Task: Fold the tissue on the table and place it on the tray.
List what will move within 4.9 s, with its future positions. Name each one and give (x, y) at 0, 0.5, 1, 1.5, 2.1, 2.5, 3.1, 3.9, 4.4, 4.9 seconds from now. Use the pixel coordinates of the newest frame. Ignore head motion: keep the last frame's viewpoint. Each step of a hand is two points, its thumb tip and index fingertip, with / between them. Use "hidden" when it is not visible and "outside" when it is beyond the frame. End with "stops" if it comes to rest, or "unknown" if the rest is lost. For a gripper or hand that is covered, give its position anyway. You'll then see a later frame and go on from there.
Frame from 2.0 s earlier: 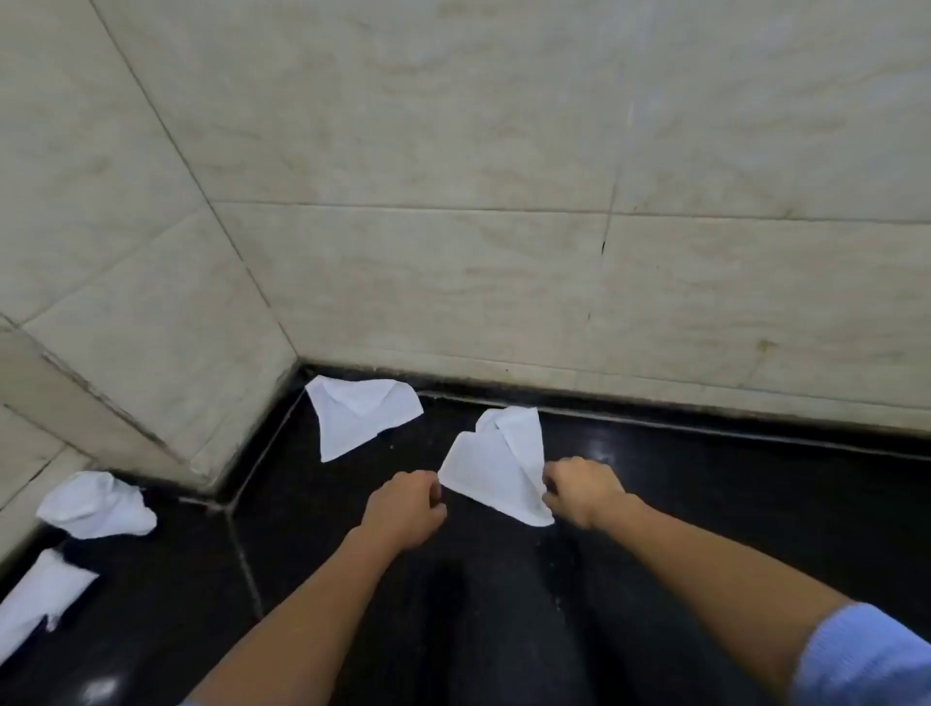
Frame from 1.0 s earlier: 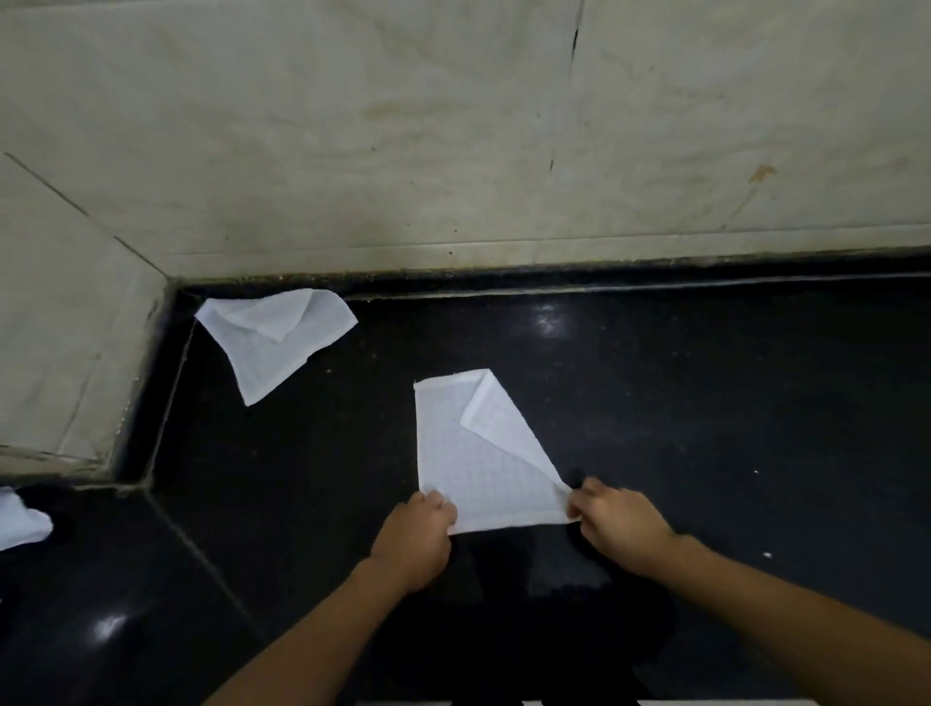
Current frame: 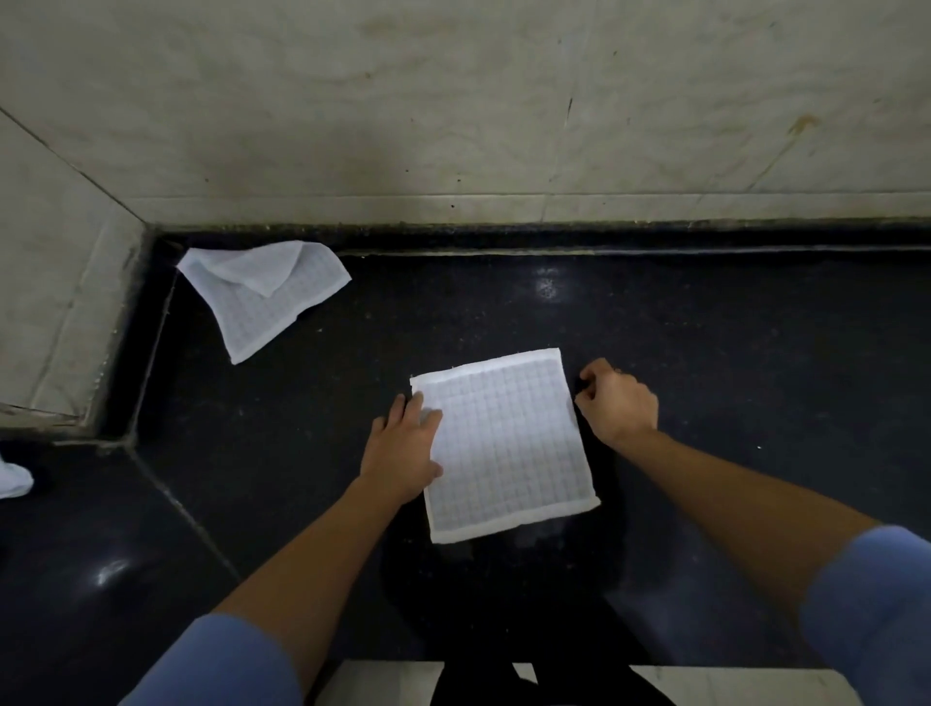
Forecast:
white square tissue: (503, 445) (500, 449) (514, 485) (515, 452) (504, 453) (503, 459) (466, 472) (451, 471) (455, 478) (594, 520)
left hand: (438, 462)/(436, 403) (487, 572)/(477, 554) (460, 576)/(461, 570) (431, 418)/(438, 421) (434, 524)/(437, 520) (429, 511)/(434, 495) (385, 515)/(381, 493) (438, 496)/(437, 448) (383, 497)/(381, 467) (451, 480)/(456, 455)
right hand: (586, 390)/(585, 375) (613, 570)/(598, 534) (598, 539)/(597, 538) (579, 404)/(580, 398) (561, 475)/(562, 475) (582, 443)/(587, 431) (501, 447)/(505, 443) (485, 474)/(471, 428) (459, 442)/(456, 411) (603, 507)/(611, 496)

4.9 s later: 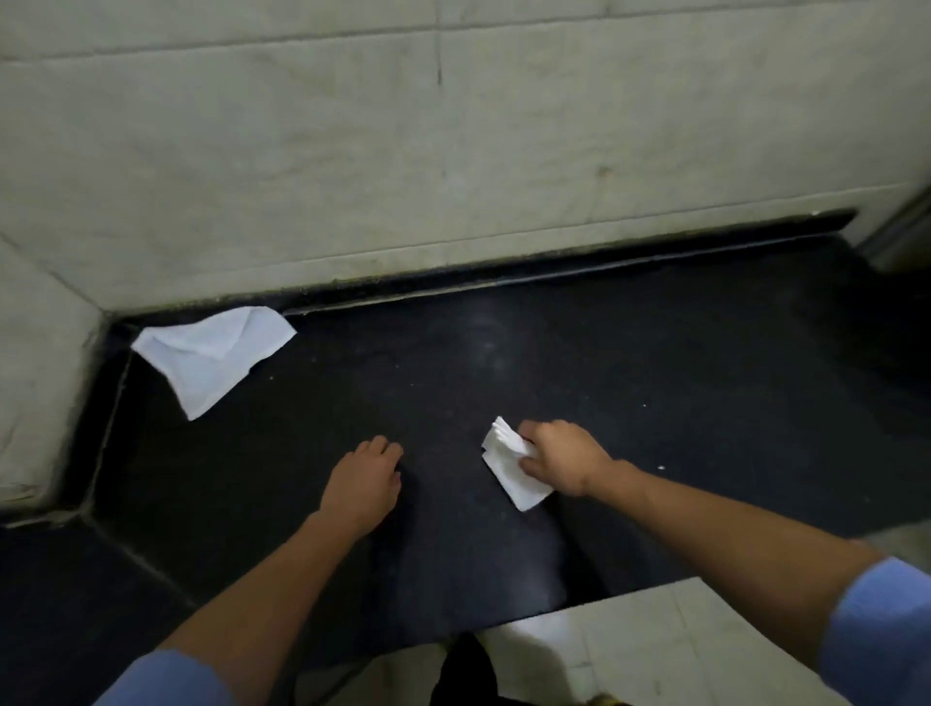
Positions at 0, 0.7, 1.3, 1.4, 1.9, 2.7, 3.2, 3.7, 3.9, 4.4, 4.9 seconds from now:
white square tissue: (514, 466) outside outside outside outside outside outside hidden hidden hidden hidden
left hand: (398, 468)/(401, 450) (915, 474)/(905, 454) outside outside outside outside outside outside/(900, 630) outside outside outside
right hand: (524, 461)/(529, 452) outside outside outside outside outside outside (907, 437)/(864, 418) (793, 495)/(755, 476) (502, 498)/(478, 482) (305, 483)/(300, 467)

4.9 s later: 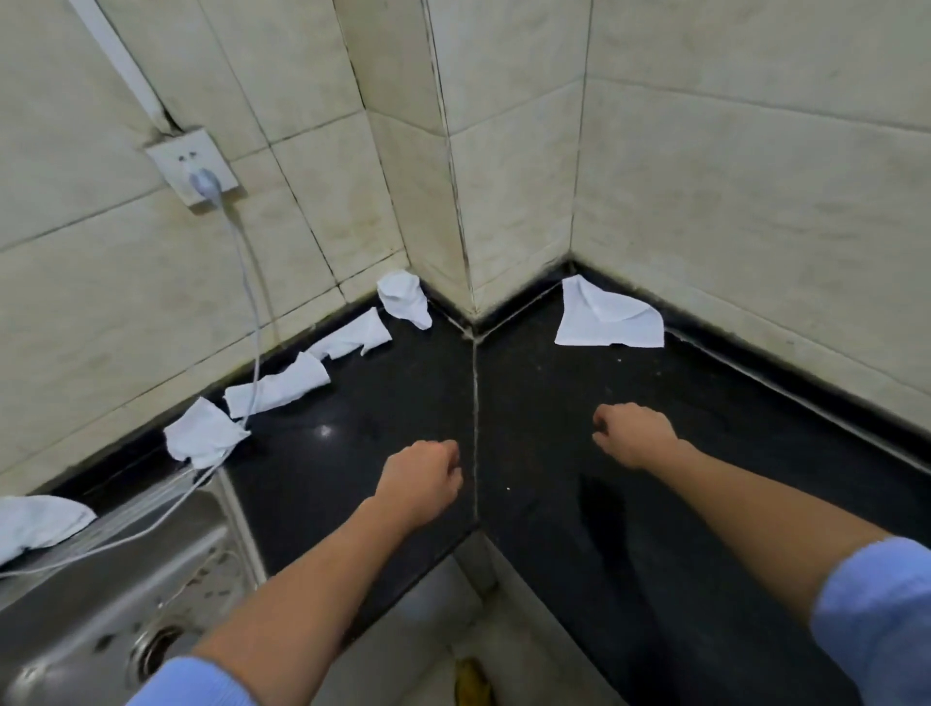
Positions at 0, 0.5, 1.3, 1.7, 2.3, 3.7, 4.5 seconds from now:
white square tissue: (607, 319) (607, 319) (531, 390) (549, 467) (531, 471) (537, 455) (541, 484)
left hand: (459, 464)/(454, 464) (446, 399)/(445, 402) (451, 397)/(452, 401) (491, 457)/(508, 441) (473, 417)/(474, 430) (499, 512)/(501, 487) (476, 461)/(489, 462)
right hand: (594, 431)/(598, 420) (571, 351)/(580, 350) (536, 423)/(535, 418) (550, 523)/(546, 517) (574, 484)/(589, 449) (538, 548)/(545, 532) (604, 488)/(601, 483)

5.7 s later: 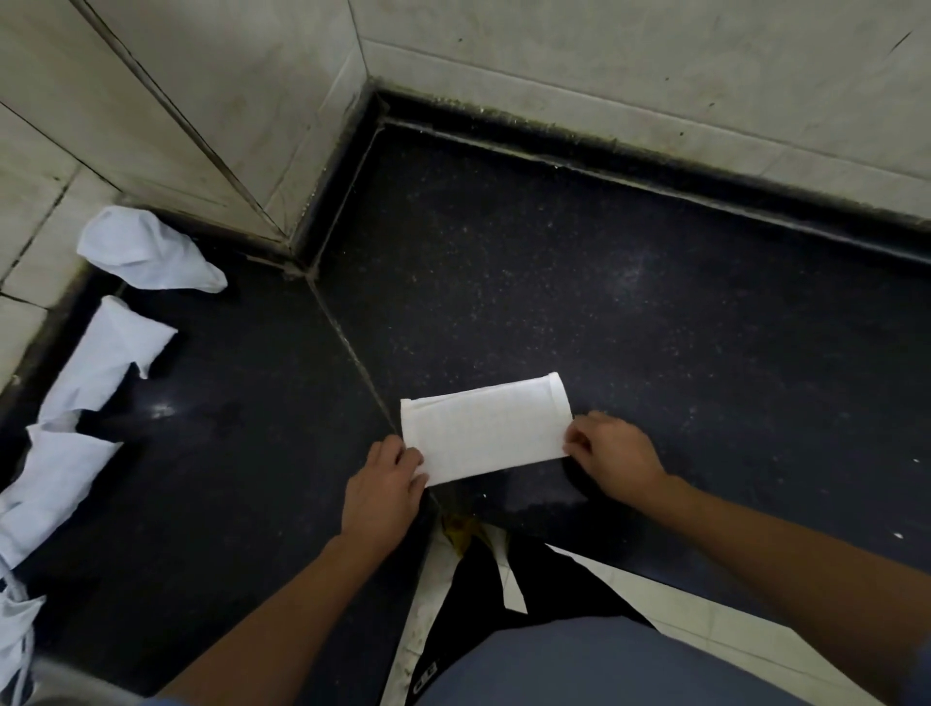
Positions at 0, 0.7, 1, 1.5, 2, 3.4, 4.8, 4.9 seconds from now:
white square tissue: (486, 428) (467, 430) (444, 435) (444, 436) (446, 439) outside hidden outside
left hand: (422, 481)/(415, 469) (401, 453)/(391, 419) (340, 466)/(329, 446) (425, 460)/(414, 415) (381, 463)/(369, 428) outside outside outside
right hand: (566, 442)/(573, 438) (505, 400)/(513, 399) (414, 438)/(426, 422) (465, 437)/(471, 398) (433, 423)/(434, 380) outside unknown

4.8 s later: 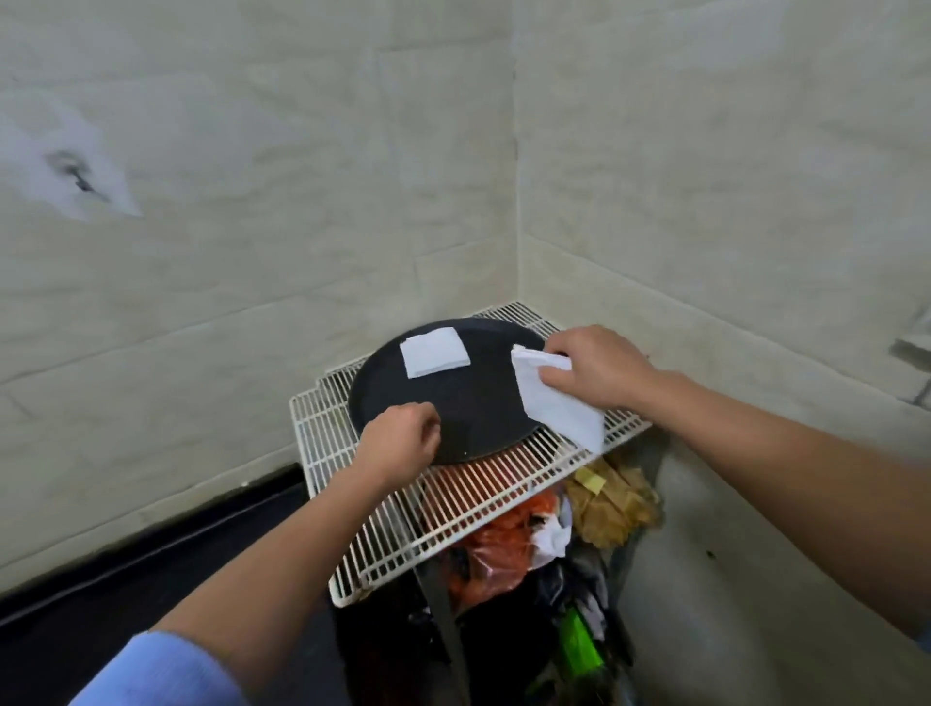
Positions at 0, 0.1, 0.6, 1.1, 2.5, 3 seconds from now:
white square tissue: (556, 399) (521, 379) (453, 395) (449, 395) hidden hidden
left hand: (436, 422)/(438, 423) (423, 413)/(422, 410) (398, 418)/(395, 411) (398, 421)/(394, 414) unknown
right hand: (541, 366)/(544, 363) (513, 353)/(509, 351) (437, 376)/(434, 375) (434, 370)/(436, 366) unknown

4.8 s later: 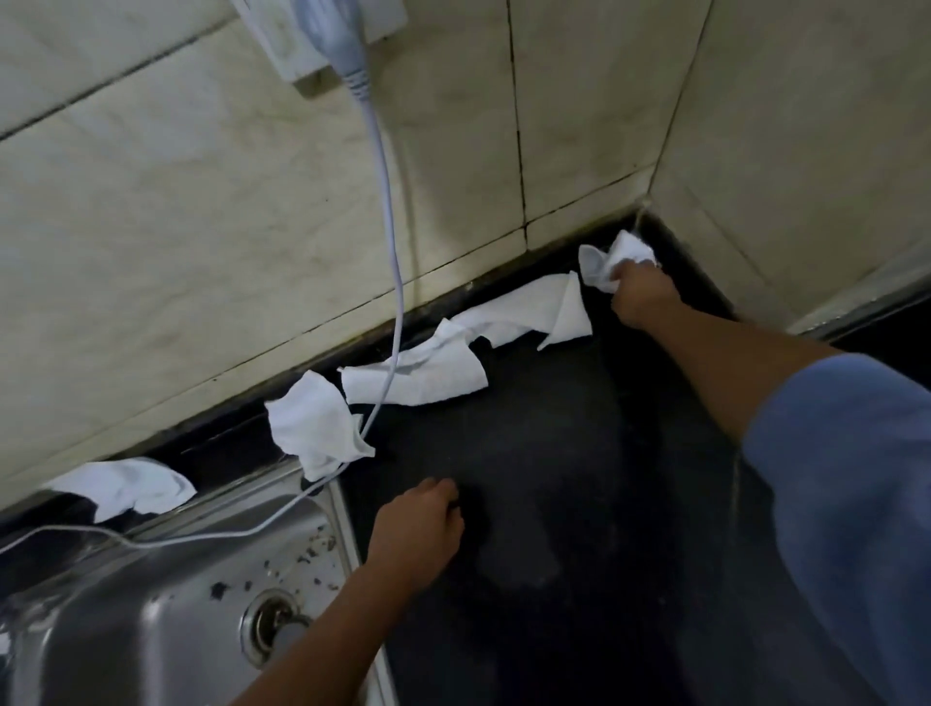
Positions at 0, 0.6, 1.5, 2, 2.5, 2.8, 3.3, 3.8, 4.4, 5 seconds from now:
white square tissue: (615, 262) (606, 536) (613, 629) (641, 590) (606, 610) (606, 607) (603, 603) (599, 604) (607, 629) (611, 614)
left hand: (460, 499)/(459, 488) (469, 540)/(466, 536) (528, 582)/(517, 591) (576, 508)/(530, 466) (522, 645)/(510, 613) (542, 648)/(551, 586) (537, 654)/(550, 586) (533, 663)/(550, 589) outside/(532, 694) (523, 550)/(519, 551)
right hand: (616, 299)/(624, 269) (608, 567)/(611, 544) (656, 587)/(663, 556) (723, 587)/(731, 547) (648, 599)/(638, 563) (661, 539)/(675, 511) (655, 554)/(646, 522) outside/(676, 677) outside (709, 578)/(710, 568)

